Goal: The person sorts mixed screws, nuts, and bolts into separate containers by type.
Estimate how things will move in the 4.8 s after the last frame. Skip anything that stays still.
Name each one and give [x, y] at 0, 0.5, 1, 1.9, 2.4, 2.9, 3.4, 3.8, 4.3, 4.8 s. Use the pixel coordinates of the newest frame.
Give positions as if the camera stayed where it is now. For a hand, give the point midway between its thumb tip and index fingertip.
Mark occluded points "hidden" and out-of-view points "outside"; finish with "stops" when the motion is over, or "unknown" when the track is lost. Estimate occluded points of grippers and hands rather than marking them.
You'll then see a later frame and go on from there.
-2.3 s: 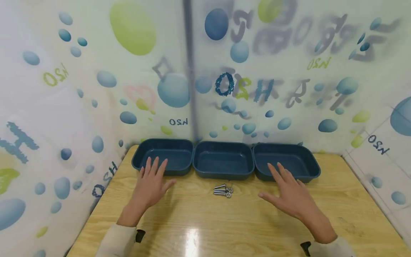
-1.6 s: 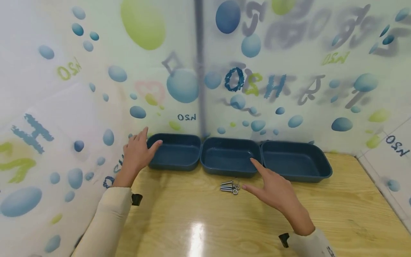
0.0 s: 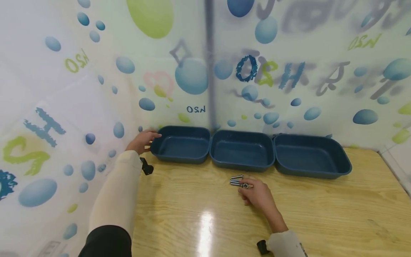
silver bolt: [236, 185] [236, 186] [237, 188] [231, 168] [219, 155] [201, 144] [174, 154] [174, 154] hidden hidden
right hand: [234, 187] [234, 190] [236, 191] [231, 171] [220, 157] [203, 147] [196, 143] [197, 144] [200, 144] [207, 149]

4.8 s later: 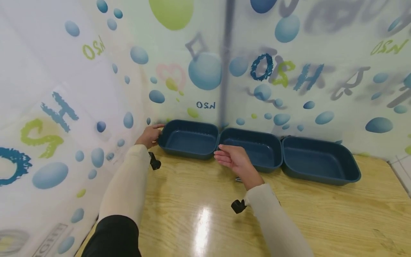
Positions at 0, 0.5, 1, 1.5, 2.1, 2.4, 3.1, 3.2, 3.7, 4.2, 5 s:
silver bolt: [238, 181] [238, 181] hidden hidden [237, 181] [237, 182] [236, 182] [236, 182] [235, 174] [227, 157] [209, 138]
right hand: [215, 146] [225, 154] [233, 166] [235, 175] [233, 180] [232, 181] [231, 184] [232, 184] [232, 174] [223, 157] [206, 137]

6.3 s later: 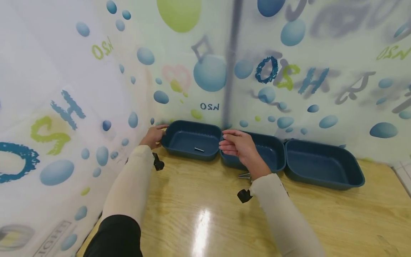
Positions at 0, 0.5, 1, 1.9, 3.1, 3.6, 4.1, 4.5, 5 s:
silver bolt: [244, 177] [244, 177] [244, 177] [244, 177] [243, 177] [244, 180] [243, 181] [243, 178] [239, 165]
right hand: [220, 133] [232, 137] [245, 151] [243, 174] [240, 178] [238, 180] [238, 180] [240, 178] [236, 165]

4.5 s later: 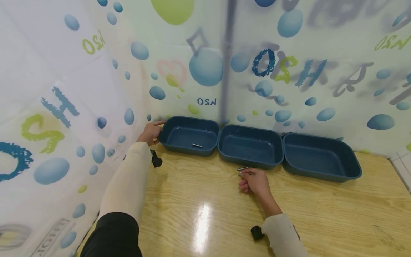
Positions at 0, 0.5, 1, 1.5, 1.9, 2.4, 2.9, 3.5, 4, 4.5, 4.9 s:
silver bolt: [241, 173] [236, 161] [228, 144] [220, 136] [212, 132] [204, 147] [204, 147] [204, 147] hidden hidden hidden
right hand: [238, 173] [234, 161] [226, 144] [218, 136] [211, 131] [206, 129] [210, 128] [215, 127] [223, 134] [230, 140] [231, 156]

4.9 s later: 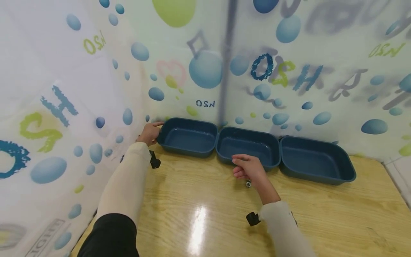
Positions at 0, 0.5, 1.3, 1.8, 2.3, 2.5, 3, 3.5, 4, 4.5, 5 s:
silver bolt: hidden hidden [239, 174] [239, 174] [229, 159] [225, 145] [214, 134] [206, 135] [210, 138] stops
right hand: [229, 158] [231, 168] [235, 176] [234, 174] [224, 159] [222, 146] [212, 134] [203, 131] [211, 130] [218, 130] [225, 128]

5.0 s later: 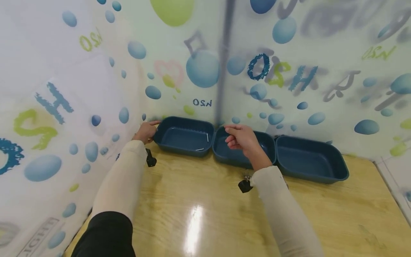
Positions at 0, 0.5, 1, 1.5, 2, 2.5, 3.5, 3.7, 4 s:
left hand: [154, 127] [151, 115] [190, 113] [211, 129] [211, 135] stops
right hand: [221, 127] [230, 124] [241, 133] [245, 157] [247, 171] [246, 176] [245, 177] [245, 178] [246, 171]

